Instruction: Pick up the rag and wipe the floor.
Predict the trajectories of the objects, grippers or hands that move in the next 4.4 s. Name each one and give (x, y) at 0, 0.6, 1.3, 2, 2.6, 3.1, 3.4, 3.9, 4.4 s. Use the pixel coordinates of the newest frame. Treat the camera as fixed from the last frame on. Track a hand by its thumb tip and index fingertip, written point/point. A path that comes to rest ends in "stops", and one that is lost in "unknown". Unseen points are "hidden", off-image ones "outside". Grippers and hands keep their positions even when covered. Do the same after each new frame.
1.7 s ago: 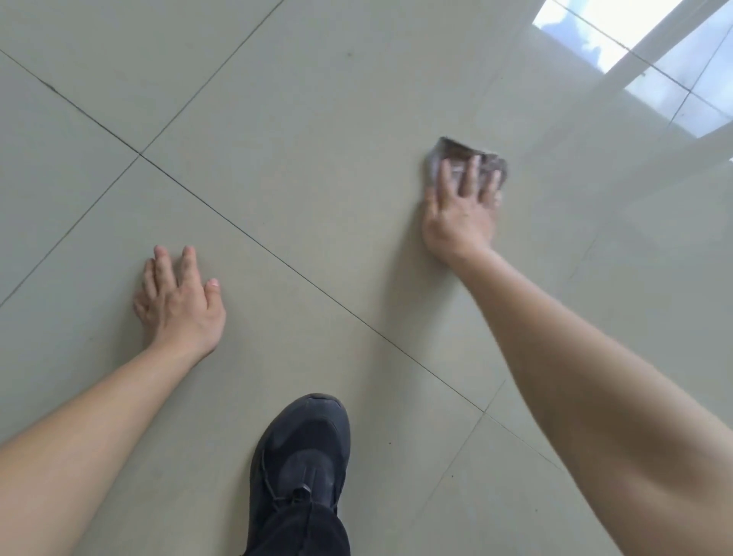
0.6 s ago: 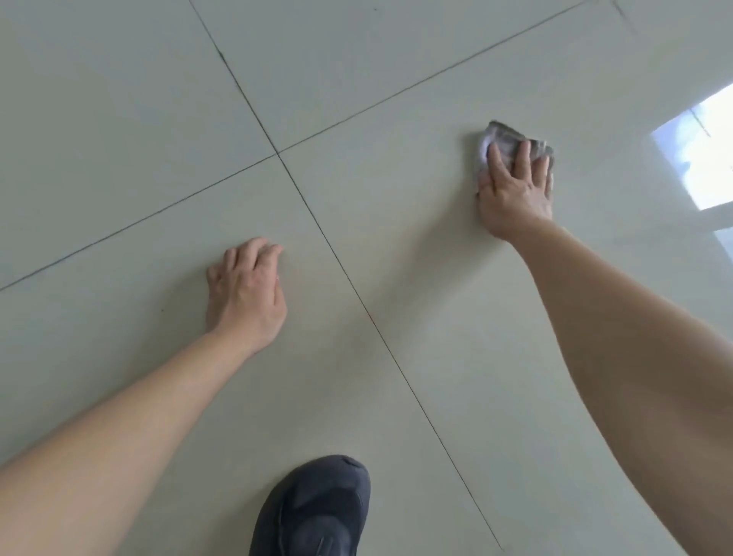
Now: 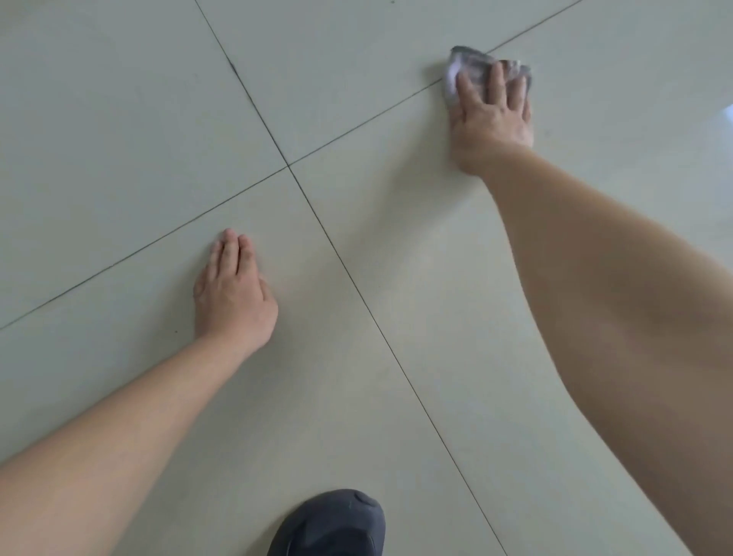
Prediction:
small grey rag: (487, 80) outside outside outside outside outside outside outside (506, 74)
left hand: (253, 276)/(238, 236) (465, 198)/(439, 159) (565, 202)/(540, 155) (569, 204)/(541, 154) (575, 214)/(543, 155) (567, 215)/(540, 153) (567, 215)/(543, 149) (458, 134)/(436, 109) (450, 140)/(438, 114)
right hand: (458, 110)/(460, 75) (720, 195)/outside outside outside outside outside outside (705, 130)/(722, 102) (511, 112)/(498, 82)

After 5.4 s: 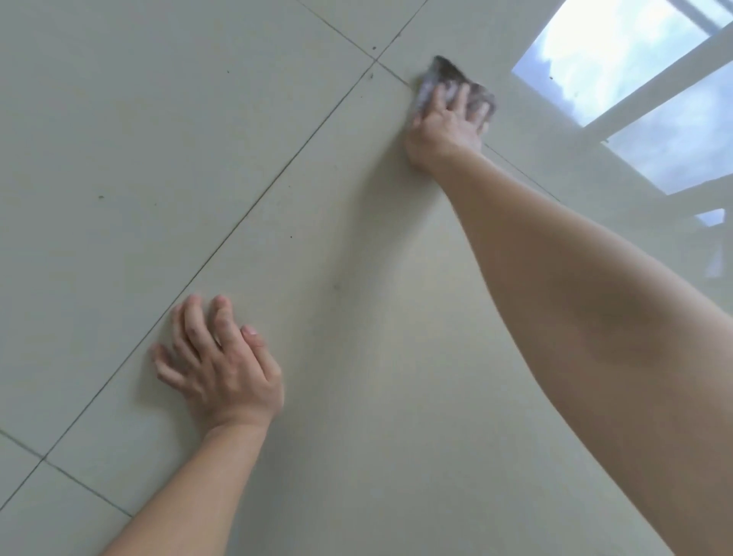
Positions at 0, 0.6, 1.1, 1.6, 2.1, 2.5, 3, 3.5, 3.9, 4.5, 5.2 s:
small grey rag: (454, 93) (542, 194) (263, 189) (482, 292) (547, 384) hidden hidden hidden hidden hidden hidden
left hand: (240, 332)/(216, 305) (239, 328)/(216, 303) (242, 329)/(219, 306) (246, 326)/(220, 304) (266, 350)/(228, 331) unknown
right hand: (421, 112)/(439, 85) (514, 217)/(534, 188) (261, 239)/(248, 195) (464, 333)/(462, 288) (559, 413)/(542, 392) unknown

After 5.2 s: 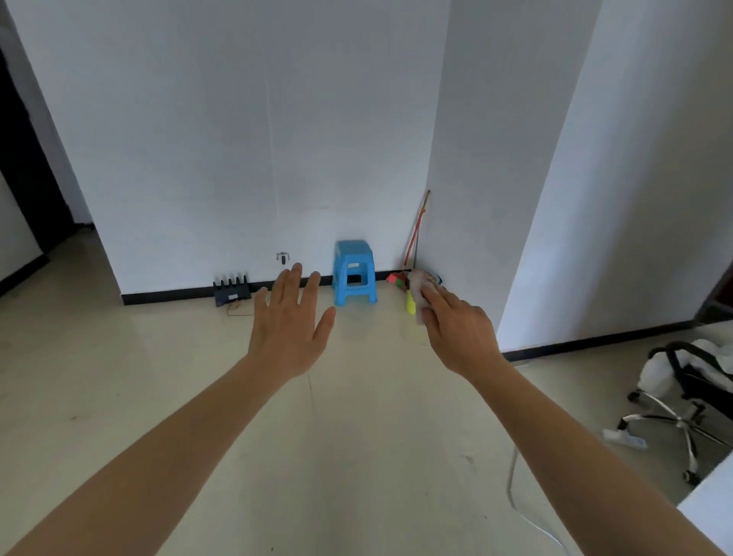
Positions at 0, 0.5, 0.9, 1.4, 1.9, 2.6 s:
small grey rag: (420, 292) (419, 235) (375, 205) (376, 191) (372, 187) (362, 214)
left hand: (329, 308)/(312, 274) (362, 240)/(354, 225) (341, 210)/(334, 198) (345, 187)/(341, 180) (349, 183)/(346, 179) (344, 216)/(343, 215)
right hand: (429, 309)/(426, 292) (419, 242)/(421, 231) (376, 210)/(376, 203) (376, 194)/(378, 189) (371, 188)/(372, 188) (361, 214)/(364, 214)

